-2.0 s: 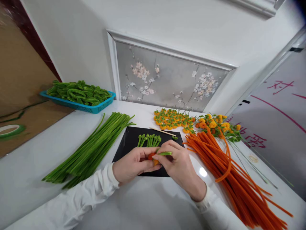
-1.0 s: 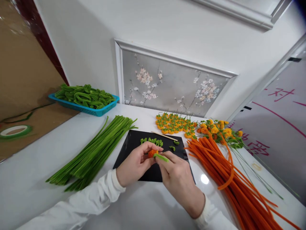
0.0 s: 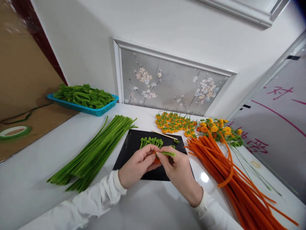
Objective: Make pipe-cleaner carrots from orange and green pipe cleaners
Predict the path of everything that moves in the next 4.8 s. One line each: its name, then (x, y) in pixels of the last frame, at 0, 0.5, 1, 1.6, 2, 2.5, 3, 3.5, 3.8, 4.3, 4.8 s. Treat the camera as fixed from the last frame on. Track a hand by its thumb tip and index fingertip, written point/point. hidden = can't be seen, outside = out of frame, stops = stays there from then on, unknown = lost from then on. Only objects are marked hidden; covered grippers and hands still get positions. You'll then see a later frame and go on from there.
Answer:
orange pipe-cleaner carrot with green stem: (158, 156) (158, 158) (157, 157) (157, 155) (158, 157) (158, 155) (157, 154) (158, 146) (157, 149) (159, 153) (154, 152)
left hand: (161, 154)/(161, 154) (162, 155)/(162, 156) (160, 153)/(159, 155) (158, 152)/(154, 150) (159, 154)/(161, 151) (162, 156)/(162, 150) (161, 156)/(162, 150) (156, 150)/(157, 139) (156, 152)/(159, 149) (155, 156)/(164, 150) (160, 157)/(162, 149)
right hand: (161, 153)/(156, 154) (164, 158)/(156, 158) (163, 157)/(155, 155) (163, 155)/(156, 156) (164, 156)/(157, 158) (164, 156)/(157, 156) (164, 155)/(157, 154) (162, 147)/(160, 148) (162, 149)/(160, 151) (158, 152)/(162, 155) (159, 153)/(159, 150)

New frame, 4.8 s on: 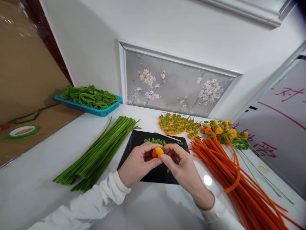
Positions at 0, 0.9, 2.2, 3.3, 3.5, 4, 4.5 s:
left hand: (165, 159)/(166, 150) (164, 154)/(164, 142) (162, 152)/(160, 151) (165, 155)/(164, 157) (160, 154)/(163, 155) (158, 154)/(163, 155) (158, 156)/(163, 158)
right hand: (164, 155)/(163, 151) (167, 150)/(166, 154) (170, 155)/(164, 153) (169, 152)/(164, 148) (168, 153)/(164, 151) (164, 154)/(163, 159) (159, 155)/(162, 158)

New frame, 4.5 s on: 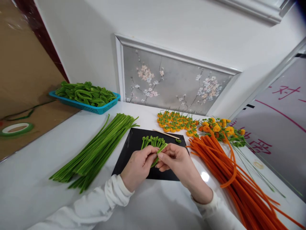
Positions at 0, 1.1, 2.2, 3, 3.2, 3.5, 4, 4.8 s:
left hand: (156, 153)/(161, 156) (161, 166)/(163, 163) (157, 161)/(161, 158) (161, 159)/(163, 141) (160, 154)/(164, 148) (158, 151)/(160, 149) (158, 150)/(162, 148) (161, 152)/(159, 157)
right hand: (157, 152)/(160, 155) (160, 155)/(162, 160) (166, 154)/(164, 157) (171, 146)/(171, 147) (159, 161)/(164, 153) (161, 160)/(164, 152) (163, 159)/(161, 153) (163, 159)/(160, 155)

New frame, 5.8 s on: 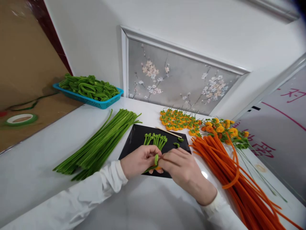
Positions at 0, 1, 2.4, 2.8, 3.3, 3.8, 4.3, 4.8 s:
orange pipe-cleaner carrot with green stem: (157, 164) (161, 163) (162, 157) (162, 157) (160, 159) (158, 162) (161, 149) (159, 146)
left hand: (169, 156)/(162, 161) (162, 155)/(164, 159) (160, 154)/(163, 156) (162, 154)/(164, 157) (162, 153)/(161, 155) (166, 152)/(161, 156) (168, 142)/(165, 146) (169, 144)/(162, 147)
right hand: (163, 164)/(157, 165) (167, 157)/(163, 165) (166, 161)/(164, 166) (161, 159)/(162, 160) (161, 156)/(164, 156) (163, 159)/(161, 160) (166, 146)/(165, 149) (163, 147)/(159, 148)

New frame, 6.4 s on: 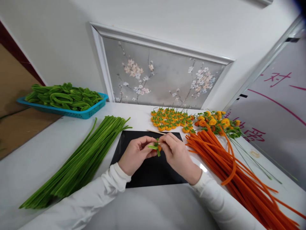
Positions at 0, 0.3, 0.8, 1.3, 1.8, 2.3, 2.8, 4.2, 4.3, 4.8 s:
left hand: (159, 145)/(158, 144) (157, 141)/(155, 139) (159, 144)/(156, 143) (158, 149)/(157, 147) (159, 150)/(159, 147) (158, 146)/(157, 143) (161, 147)/(159, 146) (163, 151)/(161, 146) (163, 152)/(161, 145) (160, 149)/(161, 149)
right hand: (163, 142)/(159, 146) (159, 144)/(160, 143) (165, 142)/(160, 143) (164, 145)/(159, 147) (163, 145)/(162, 147) (166, 142)/(160, 142) (163, 145)/(158, 150) (163, 146)/(159, 148) (163, 146)/(159, 149) (165, 149)/(162, 151)

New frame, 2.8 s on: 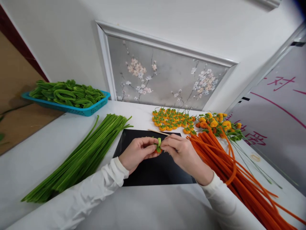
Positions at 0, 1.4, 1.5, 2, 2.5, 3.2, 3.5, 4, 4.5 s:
left hand: (162, 147)/(160, 146) (164, 151)/(162, 146) (164, 152)/(162, 144) (161, 148)/(162, 149) (159, 148)/(159, 153) (159, 145)/(160, 148) stops
right hand: (164, 145)/(159, 149) (164, 145)/(160, 148) (164, 146)/(160, 149) (166, 149)/(163, 150) (165, 152)/(163, 153) (165, 151)/(159, 150) (163, 144)/(163, 147) (166, 148)/(164, 152) (166, 148)/(163, 146)

